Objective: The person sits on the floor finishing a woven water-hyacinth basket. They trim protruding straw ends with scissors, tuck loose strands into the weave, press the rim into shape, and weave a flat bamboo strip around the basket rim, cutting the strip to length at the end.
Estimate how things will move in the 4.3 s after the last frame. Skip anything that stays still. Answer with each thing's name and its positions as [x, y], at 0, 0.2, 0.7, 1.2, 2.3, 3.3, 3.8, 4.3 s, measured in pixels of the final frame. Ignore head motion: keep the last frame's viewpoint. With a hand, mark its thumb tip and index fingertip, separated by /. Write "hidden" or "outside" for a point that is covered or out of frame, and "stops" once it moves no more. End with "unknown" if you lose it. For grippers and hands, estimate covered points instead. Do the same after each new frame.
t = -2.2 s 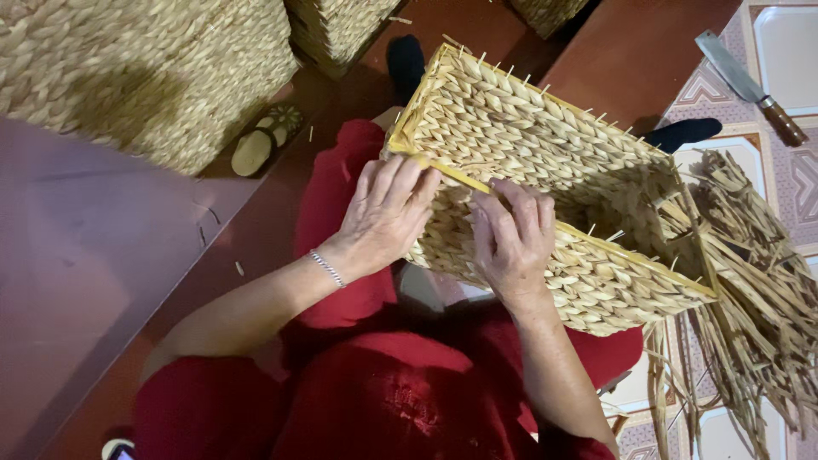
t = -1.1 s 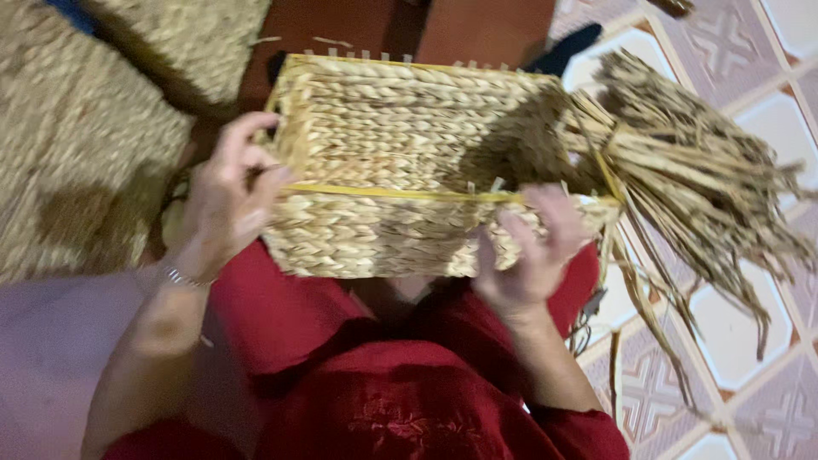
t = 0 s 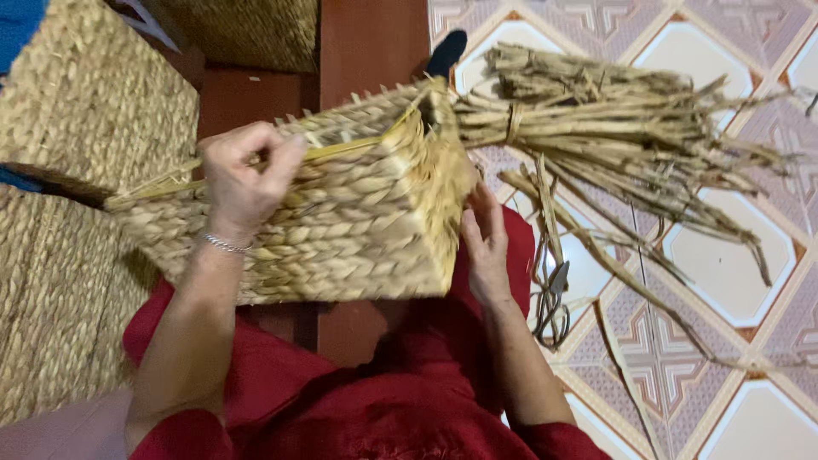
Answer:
rectangular woven basket with yellow rim: [320, 198] [310, 190] [315, 216] [298, 243] [205, 266] [225, 221] [237, 218] [233, 218]
left hand: [301, 131]/[290, 158] [215, 118]/[212, 154] [91, 140]/[140, 158] [119, 200]/[143, 191] [120, 292]/[127, 277] [175, 279]/[169, 264] [161, 276]/[170, 270] [174, 258]/[184, 248]
right hand: [467, 214]/[478, 186] [495, 185]/[511, 163] [449, 244]/[454, 213] [425, 296]/[442, 256] [192, 306]/[137, 296] [311, 211]/[307, 194] [335, 215]/[332, 189] [325, 220]/[329, 193]

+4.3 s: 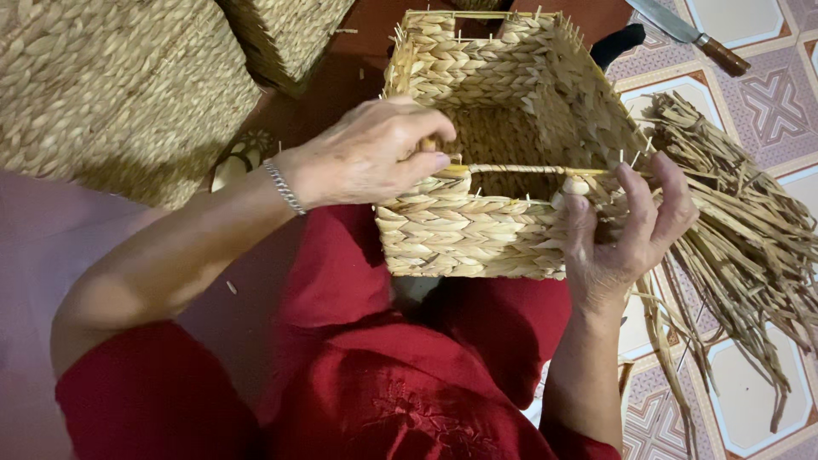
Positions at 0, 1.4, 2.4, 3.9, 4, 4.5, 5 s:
rectangular woven basket with yellow rim: [505, 147] [510, 149] [539, 188] [559, 223] [561, 228] [567, 233] [567, 233]
long flat pale straw strip: [624, 386] [624, 386] [624, 386] [668, 446] [629, 434] [609, 381] [631, 433]
left hand: [435, 153]/[436, 147] [460, 179]/[461, 171] [550, 290]/[570, 273] [545, 399]/[578, 358] [551, 419]/[603, 362] [497, 383]/[524, 372] [473, 338]/[485, 332]
right hand: [575, 192]/[617, 175] [600, 216]/[670, 205] [616, 275]/[645, 272] outside [727, 454]/[717, 445] [687, 406]/[678, 382] outside

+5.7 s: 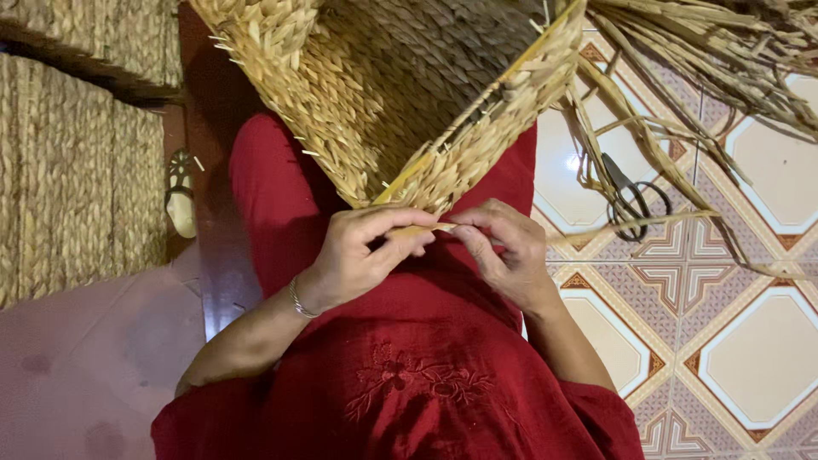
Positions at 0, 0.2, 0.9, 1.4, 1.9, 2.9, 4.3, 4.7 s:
rectangular woven basket with yellow rim: [390, 70] [390, 70] [386, 55] [370, 39] [371, 51] [399, 30] [389, 23] [396, 30]
long flat pale straw strip: [556, 239] [555, 256] [565, 242] [562, 224] [517, 213] [434, 239] [172, 71] [121, 103]
left hand: [424, 241]/[433, 215] [407, 210]/[413, 205] [414, 130]/[418, 122] [417, 155]/[413, 141] [429, 149]/[421, 147] [456, 128]/[470, 108] unknown
right hand: [455, 227]/[456, 218] [473, 220]/[474, 222] [470, 149]/[476, 150] [475, 160]/[489, 164] [514, 214]/[529, 222] [489, 171]/[477, 163] [480, 129]/[487, 107] [462, 141]/[482, 110]

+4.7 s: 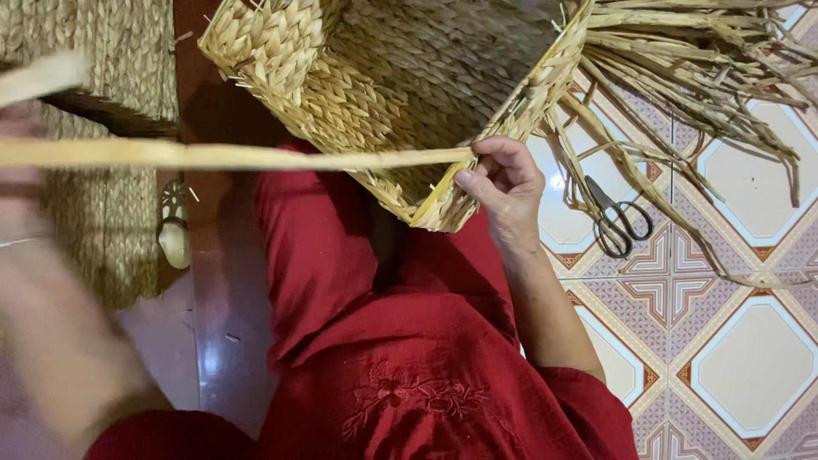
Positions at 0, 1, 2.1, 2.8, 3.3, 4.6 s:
rectangular woven basket with yellow rim: [403, 83] [401, 64] [397, 58] [395, 56] [390, 58] [398, 71]
long flat pale straw strip: [166, 155] [258, 341] [360, 322] [246, 258] [306, 264] [543, 285]
right hand: [461, 175]/[478, 148] [470, 165]/[479, 144] [464, 167]/[484, 142] [464, 179]/[471, 174] [519, 223]/[522, 226] [640, 330]/[642, 328]

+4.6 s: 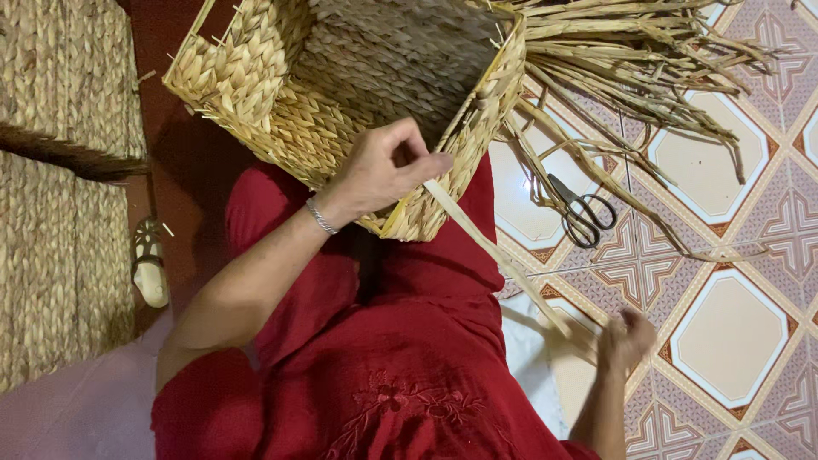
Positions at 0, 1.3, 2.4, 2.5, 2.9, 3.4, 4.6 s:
long flat pale straw strip: [524, 281] [493, 287] [392, 218] [247, 131] [181, 77] [172, 120] [212, 45]
left hand: [443, 161]/[419, 166] [431, 197]/[422, 156] [375, 150]/[378, 142] [304, 95]/[318, 96] [59, 21]/[78, 32] outside/[13, 56] [265, 122]/[269, 122]
right hand: [619, 312]/[620, 310] [476, 236]/[473, 253] [445, 175]/[455, 161] [439, 178]/[455, 161] [445, 174]/[455, 161] [432, 187]/[453, 174] [425, 195]/[442, 178]

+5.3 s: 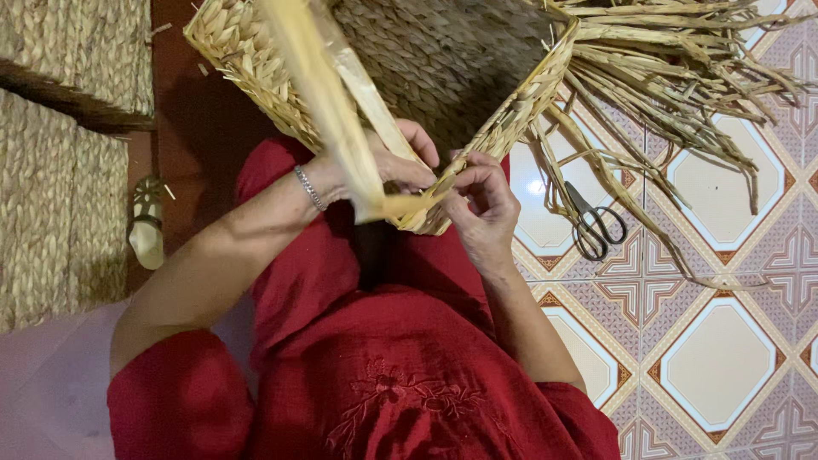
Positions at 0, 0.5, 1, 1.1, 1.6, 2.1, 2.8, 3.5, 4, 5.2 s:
long flat pale straw strip: [294, 38] [168, 26] [247, 17] [305, 32] [511, 292] [493, 304] [423, 247] [450, 263] stops
left hand: [432, 179]/[430, 165] [423, 175]/[435, 159] [424, 145]/[428, 149] [423, 143]/[428, 147] [414, 181]/[423, 172] [428, 202]/[426, 178] [418, 187]/[413, 181] [441, 157]/[443, 156] [440, 158]/[440, 157] [429, 180]/[438, 169]
right hand: [442, 194]/[456, 186] [437, 193]/[455, 179] [496, 223]/[498, 228] [533, 258]/[535, 263] [584, 390]/[593, 401] [545, 299]/[547, 292] [422, 253]/[431, 261] [445, 178]/[462, 174] [443, 196]/[451, 191] [457, 205]/[457, 187]

